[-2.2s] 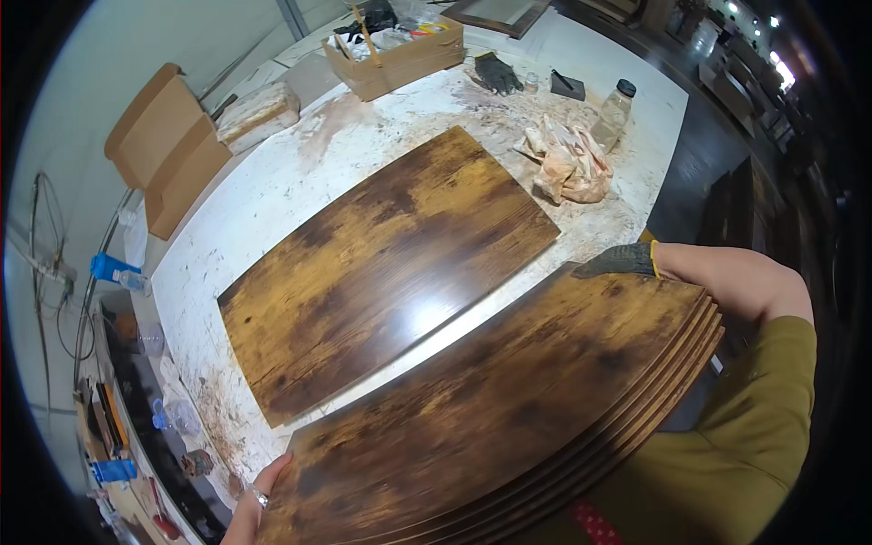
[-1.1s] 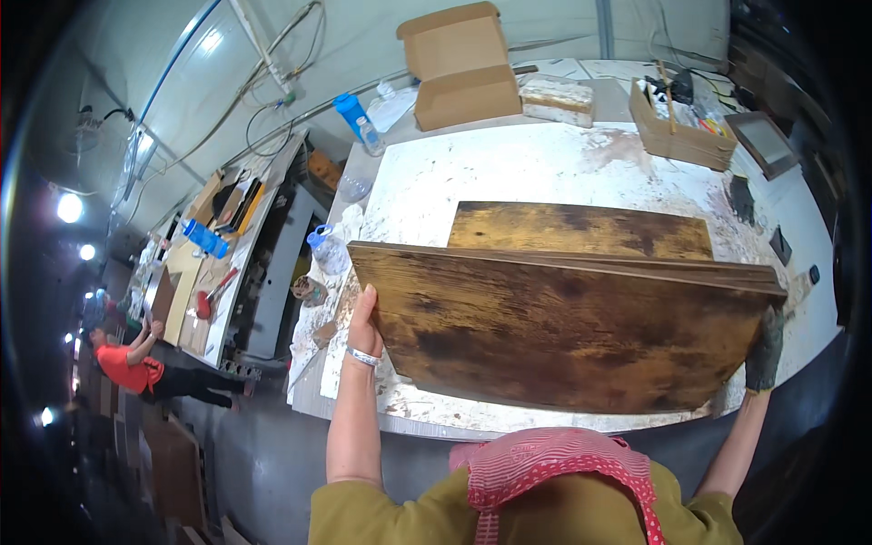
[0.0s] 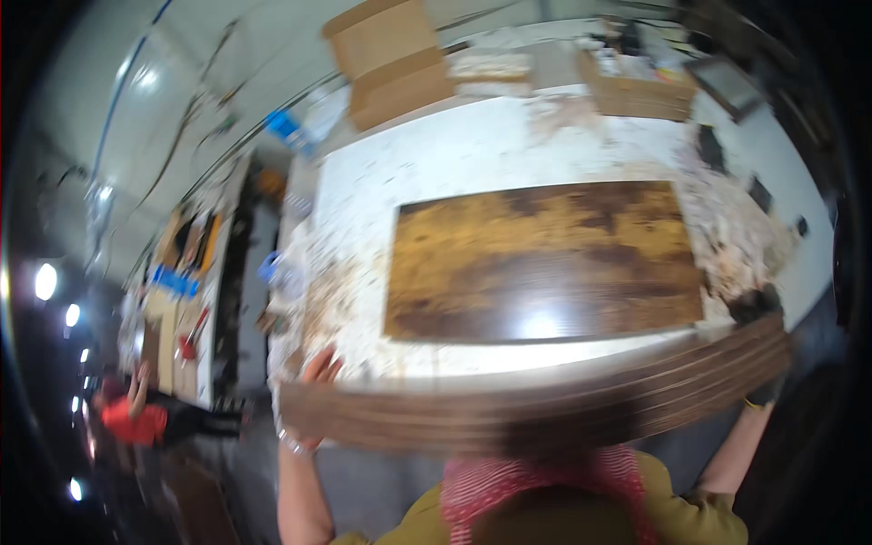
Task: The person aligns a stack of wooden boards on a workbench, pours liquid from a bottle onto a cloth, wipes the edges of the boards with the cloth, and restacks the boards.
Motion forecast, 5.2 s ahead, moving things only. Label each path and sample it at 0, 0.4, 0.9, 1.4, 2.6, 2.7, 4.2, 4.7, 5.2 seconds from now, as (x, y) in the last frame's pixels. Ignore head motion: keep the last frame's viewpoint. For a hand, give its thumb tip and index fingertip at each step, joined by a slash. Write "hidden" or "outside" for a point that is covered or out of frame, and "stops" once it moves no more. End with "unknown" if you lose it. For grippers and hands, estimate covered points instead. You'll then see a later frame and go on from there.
stack of dark wooden boards: (545, 409) (679, 393) (753, 340) (753, 340) (753, 340) (753, 340) (714, 339) (691, 341) (675, 328)
rustic brown wooden board: (545, 262) (545, 262) (552, 264) (560, 242) (576, 219) (579, 218) (518, 246) (547, 225) (569, 213)
left hand: (277, 370)/(327, 350) (345, 193)/(349, 190) (536, 185)/(514, 193) (534, 215)/(512, 212) (530, 181)/(518, 195) (534, 182)/(522, 196) (506, 192)/(494, 165) (503, 234)/(491, 219) (504, 222)/(489, 218)
right hand: (796, 329)/(765, 293) (775, 321)/(731, 316) (683, 301)/(686, 275) (668, 236)/(665, 217) (652, 193)/(647, 201) (651, 194)/(646, 201) (719, 289)/(703, 269) (690, 280)/(679, 256) (677, 281)/(673, 253)

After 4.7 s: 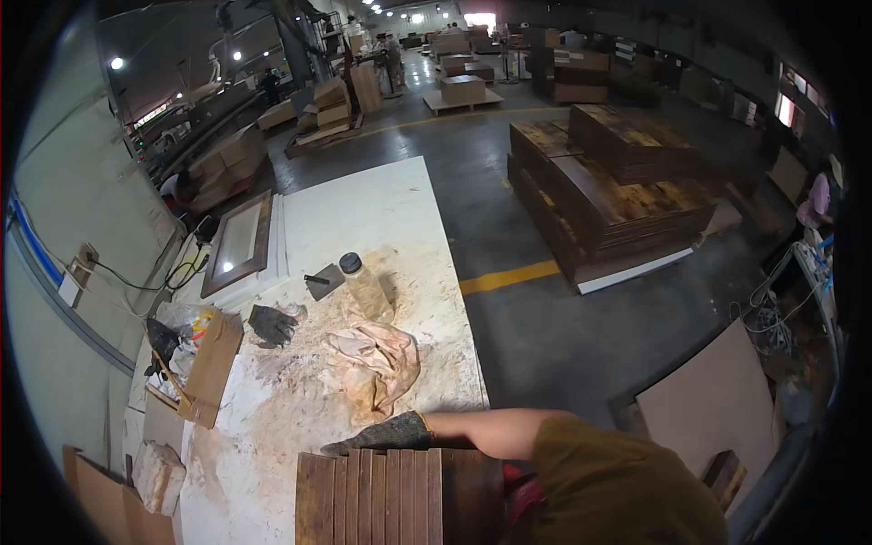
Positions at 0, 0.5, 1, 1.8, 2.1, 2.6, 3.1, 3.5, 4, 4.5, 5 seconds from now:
stack of dark wooden boards: (416, 497) (403, 502) (418, 530) outside outside outside outside outside outside outside outside
rustic brown wooden board: (316, 501) (297, 508) hidden hidden hidden hidden hidden hidden hidden hidden hidden
stained white cloth: (375, 365) (375, 365) (375, 365) (375, 365) (375, 365) (375, 365) (375, 365) (375, 365) (337, 337) (361, 407) (375, 412)
right hand: (368, 449)/(344, 449) (370, 455)/(343, 448) (385, 482)/(333, 464) (364, 454)/(357, 461) (373, 430)/(364, 434) (367, 428)/(351, 422) (353, 477)/(332, 465) (353, 417)/(336, 403) (326, 316)/(324, 307) (368, 362)/(357, 350) (385, 425)/(361, 397)

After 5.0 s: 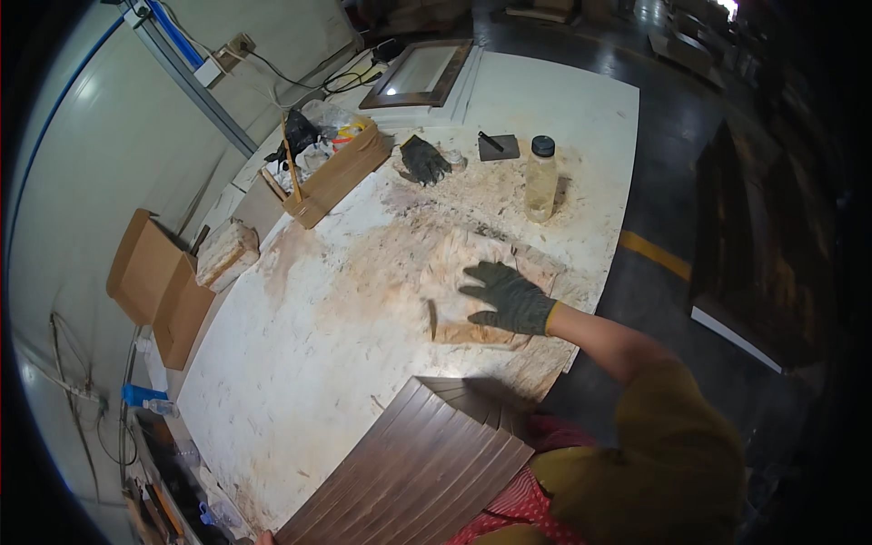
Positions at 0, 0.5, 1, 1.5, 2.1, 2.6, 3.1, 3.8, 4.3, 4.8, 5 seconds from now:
stack of dark wooden boards: (409, 477) (411, 481) (412, 484) (409, 478) (403, 479) (406, 480) (408, 486) (392, 495) (364, 507) (347, 510) (347, 513)
stained white cloth: (477, 293) (460, 296) (460, 296) (460, 296) (460, 296) (460, 296) (460, 296) (460, 296) (499, 352) (523, 327) (393, 355)
clear bottle with black cap: (541, 178) (532, 172) (519, 274) (495, 277) (498, 273) (527, 282) (531, 178) (523, 191) stops
right hand: (478, 311)/(475, 273) (521, 193)/(543, 166) (540, 276)/(529, 254) (493, 277)/(512, 250) (533, 269)/(524, 251) (556, 289)/(540, 265) (520, 195)/(531, 165) (518, 285)/(538, 245) (507, 394)/(486, 298) (472, 336)/(448, 309) (414, 430)/(374, 401)

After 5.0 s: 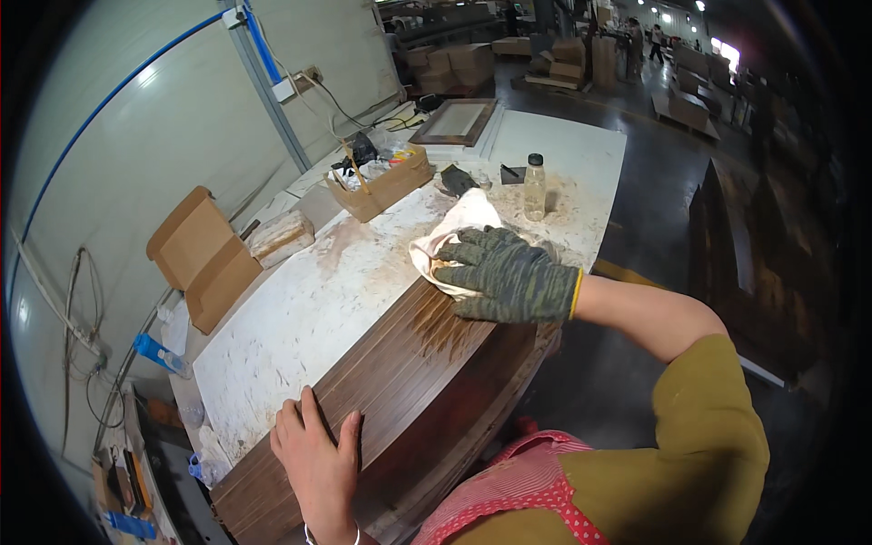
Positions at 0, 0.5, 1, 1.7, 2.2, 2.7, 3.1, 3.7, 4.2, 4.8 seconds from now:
stack of dark wooden boards: (395, 388) (393, 383) (389, 383) (385, 422) (382, 417) (379, 408) (378, 409) (386, 414) (389, 424) (403, 394)
stained white cloth: (456, 243) (474, 239) (458, 239) (449, 277) (478, 253) (489, 242) (476, 251) (510, 244) (447, 301) (501, 233)
left hand: (354, 419)/(303, 395) (342, 402)/(296, 382) (347, 406)/(299, 385) (370, 427)/(313, 403) (377, 423)/(325, 395) (378, 423)/(325, 397) (374, 418)/(325, 392) (378, 418)/(327, 393) (361, 425)/(322, 399) (341, 431)/(312, 402)
right hand: (469, 289)/(444, 264) (451, 296)/(428, 279) (444, 293)/(421, 258) (437, 353)/(405, 328) (433, 313)/(444, 306) (449, 299)/(457, 291) (431, 310)/(442, 300) (452, 323)/(446, 311) (393, 385)/(379, 359) (430, 313)/(417, 284)

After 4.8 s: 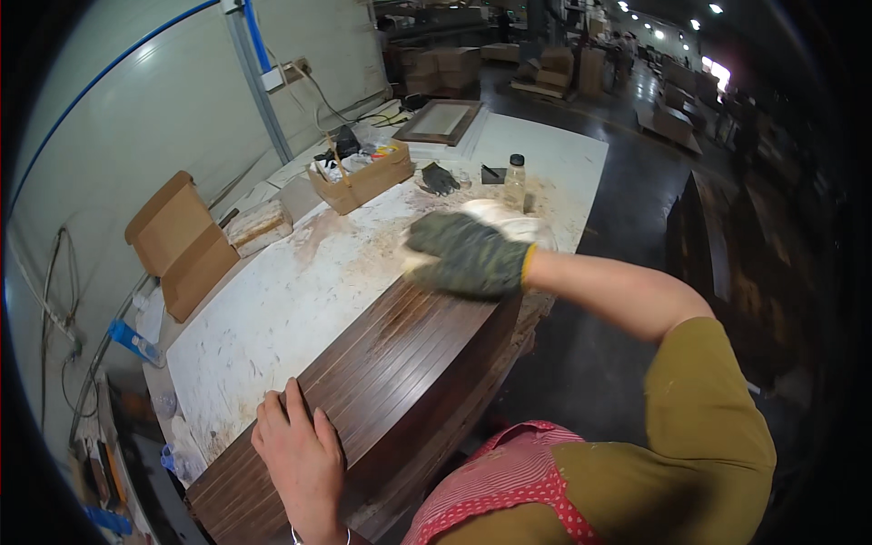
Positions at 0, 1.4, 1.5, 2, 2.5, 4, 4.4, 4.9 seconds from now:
stack of dark wooden boards: (381, 381) (381, 379) (386, 370) (394, 364) (393, 361) (360, 449) (371, 470) (347, 479)
stained white cloth: (484, 225) (489, 197) (448, 232) (544, 267) (542, 266) (503, 305) (488, 322) (445, 293)
left hand: (319, 418)/(290, 387) (326, 415)/(291, 386) (329, 411)/(294, 383) (332, 415)/(293, 384) (326, 416)/(288, 386) (246, 451)/(215, 435) (242, 453)/(216, 439) (256, 445)/(222, 442)
right hand: (411, 299)/(399, 271) (453, 261)/(429, 243) (452, 279)/(426, 253) (485, 226)/(467, 212) (518, 210)/(505, 215) (537, 254)/(508, 263) (511, 277)/(496, 269) (498, 270)/(454, 256)

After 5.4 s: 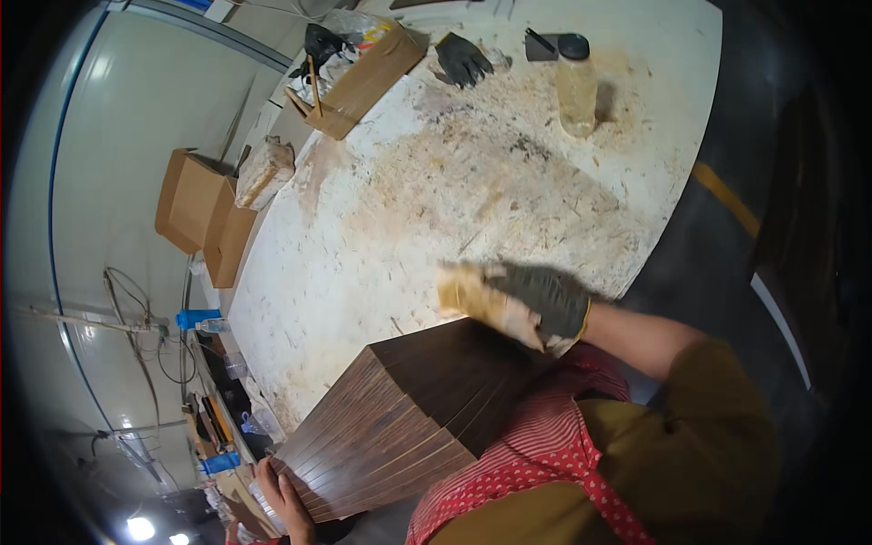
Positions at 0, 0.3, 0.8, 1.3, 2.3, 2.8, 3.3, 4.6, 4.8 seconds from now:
stack of dark wooden boards: (388, 429) (401, 423) (400, 428) (400, 429) (405, 431) (417, 434) (413, 428) stops
stained white cloth: (490, 302) (487, 248) (493, 243) (511, 228) stops
clear bottle with black cap: (576, 86) (576, 86) (576, 86) (576, 86) (574, 85) (550, 216) (497, 213) (506, 216) (517, 220)
right hand: (487, 279)/(454, 274) (488, 193)/(487, 152) (521, 228)/(508, 197) (464, 158)/(445, 149) (556, 108)/(584, 68) (591, 226)/(568, 183) (518, 209)/(527, 186) (505, 230)/(527, 182) (534, 215)/(542, 184)

